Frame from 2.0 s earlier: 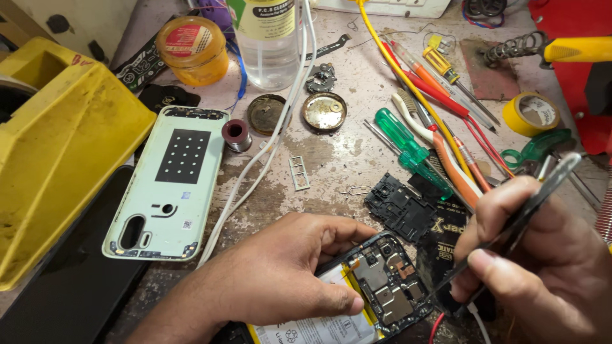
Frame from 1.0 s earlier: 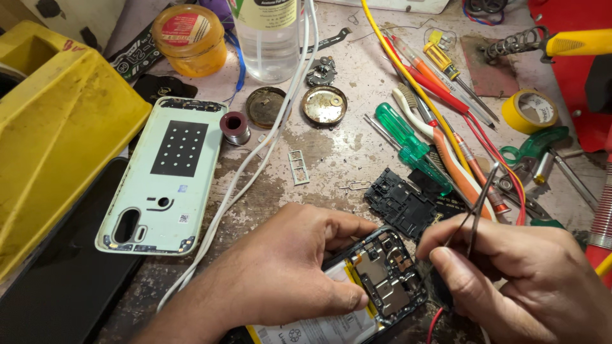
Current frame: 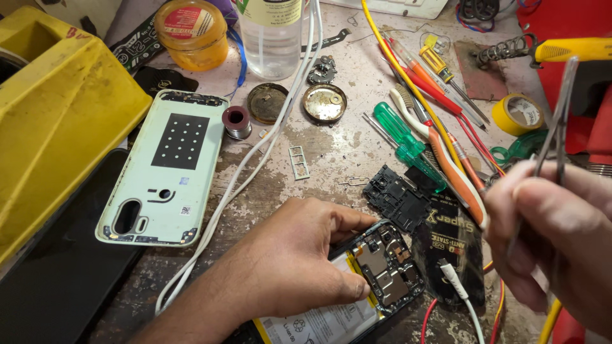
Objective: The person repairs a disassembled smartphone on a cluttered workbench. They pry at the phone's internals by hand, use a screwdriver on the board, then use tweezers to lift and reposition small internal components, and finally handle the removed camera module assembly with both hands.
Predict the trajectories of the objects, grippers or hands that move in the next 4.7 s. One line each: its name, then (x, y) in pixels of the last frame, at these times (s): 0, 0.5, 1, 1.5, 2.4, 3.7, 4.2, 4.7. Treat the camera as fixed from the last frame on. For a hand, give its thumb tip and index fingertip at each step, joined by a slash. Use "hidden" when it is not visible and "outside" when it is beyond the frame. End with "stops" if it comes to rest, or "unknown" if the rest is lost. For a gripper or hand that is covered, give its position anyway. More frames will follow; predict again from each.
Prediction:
metal tweezers: (550, 158) (501, 213) (501, 297) (437, 319) (415, 314) hidden (515, 212) (427, 171)
opened smartphone body with battery: (337, 294) (335, 292) (332, 292) (330, 285) (325, 294) (325, 299) (331, 296) (319, 287)
phone motherboard with metal shields: (387, 267) (384, 267) (384, 264) (384, 261) (377, 247) (379, 254) (373, 242) (353, 213)
fingerprint sensor with orange flex cable: hidden hidden hidden hidden (324, 295) (322, 300) (325, 290) (321, 244)
left hand: (359, 291)/(378, 226) (358, 297)/(391, 241) (362, 295)/(386, 235) (356, 292)/(369, 224) (353, 276)/(373, 221) (355, 278)/(374, 202) (356, 275)/(382, 203) (327, 227)/(351, 169)
right hand: (515, 191)/(500, 222) (452, 262)/(444, 244) (453, 310)/(449, 273) (467, 322)/(434, 319) outside/(429, 317) (459, 324)/(429, 298) (514, 232)/(511, 211) (424, 196)/(437, 168)

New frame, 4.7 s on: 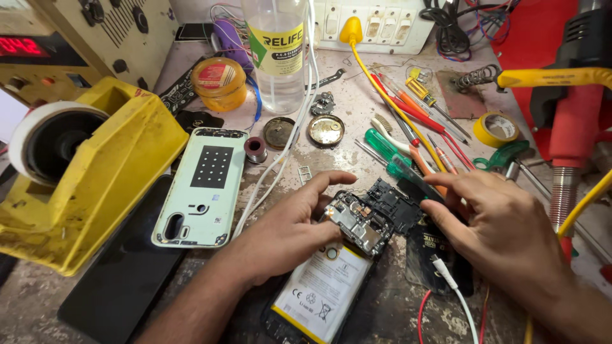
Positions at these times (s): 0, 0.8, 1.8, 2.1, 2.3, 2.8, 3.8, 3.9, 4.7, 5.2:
metal tweezers: (421, 182) (405, 199) stops
opened smartphone body with battery: (327, 279) (328, 265) (313, 271) (328, 269) (323, 269) stops
phone motherboard with metal shields: (359, 223) (397, 302) (382, 243) (367, 230) (366, 231) (364, 244) (365, 252) (366, 249) (371, 262) (369, 262)
fingerprint sensor with orange flex cable: (332, 252) (365, 293) hidden hidden hidden hidden hidden hidden hidden hidden
left hand: (336, 236)/(355, 184) (332, 259)/(339, 178) (316, 240)/(317, 181) (345, 265)/(337, 207) (341, 257)/(336, 237) (347, 259)/(335, 234) (364, 272)/(345, 231) (360, 271)/(343, 234) (351, 235)/(344, 235) (347, 237)/(345, 248)
right hand: (424, 205)/(433, 180) (443, 321)/(429, 296) (399, 265)/(400, 246) (395, 240)/(392, 236) (392, 238)/(386, 233) (388, 245)/(375, 240) (389, 252)/(375, 241) (393, 250)/(383, 240) (386, 257)/(376, 246) (387, 256)/(376, 247)

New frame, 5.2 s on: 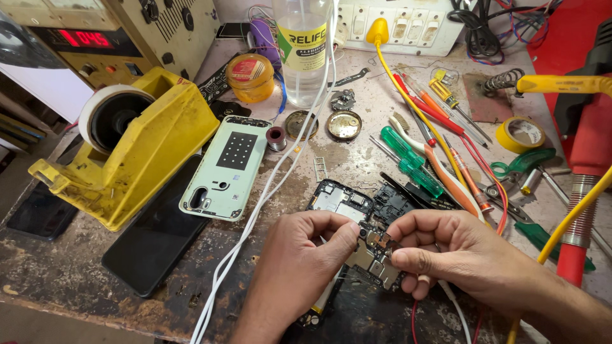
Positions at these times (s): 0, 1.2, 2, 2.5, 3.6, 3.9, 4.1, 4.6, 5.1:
fingerprint sensor with orange flex cable: hidden (345, 263) hidden hidden (341, 296) (345, 306) hidden hidden hidden
left hand: (355, 227)/(354, 239) (335, 211)/(340, 220) (355, 247)/(330, 214) (354, 264)/(310, 196) (342, 242)/(310, 190) (353, 254)/(313, 194) (349, 250)/(322, 201) (348, 255)/(350, 246) (341, 252)/(323, 249)
right hand: (395, 253)/(386, 244) (402, 250)/(391, 241) (401, 254)/(392, 243) (399, 253)/(391, 243) (402, 259)/(394, 246) (403, 265)/(394, 248) (405, 269)/(396, 248) (407, 276)/(396, 251) (408, 281)/(396, 251)

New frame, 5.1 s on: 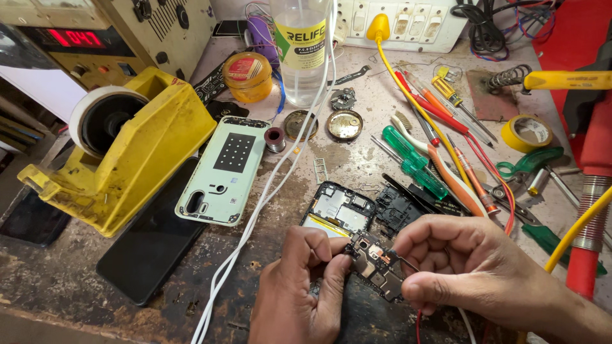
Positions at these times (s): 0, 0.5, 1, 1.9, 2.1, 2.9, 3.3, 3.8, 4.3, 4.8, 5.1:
phone motherboard with metal shields: (377, 265) (381, 265) (401, 264) (394, 265) (396, 255) (381, 253) (378, 250) (388, 251) (392, 251) (382, 269) (383, 275)
fingerprint sensor with orange flex cable: hidden hidden hidden (369, 261) (371, 249) hidden hidden (331, 230) (292, 212) stops
left hand: (342, 255)/(324, 252) (351, 261)/(321, 233) (379, 278)/(345, 239) (371, 276)/(337, 219) (359, 263)/(330, 213) (363, 241)/(358, 225) (356, 239)/(352, 227) (317, 223)/(309, 218) (354, 254)/(348, 219) (373, 277)/(338, 201) (370, 279)/(326, 203)
right hand: (411, 284)/(399, 253) (409, 269)/(398, 246) (398, 283)/(387, 256) (401, 250)/(386, 233) (410, 238)/(397, 226) (398, 264)/(393, 236) (398, 266)/(389, 237) (403, 236)/(394, 216) (409, 235)/(400, 217) (403, 251)/(392, 232) (401, 253)/(388, 234)

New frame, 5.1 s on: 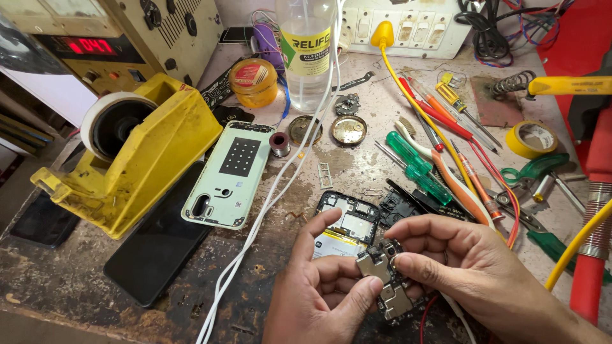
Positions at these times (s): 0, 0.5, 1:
phone motherboard with metal shields: (386, 280) (383, 267) (383, 271)
left hand: (373, 284)/(330, 207) (364, 274)/(317, 204) (372, 279)/(328, 197)
right hand: (405, 259)/(391, 239) (420, 247)/(403, 242) (410, 254)/(399, 234)

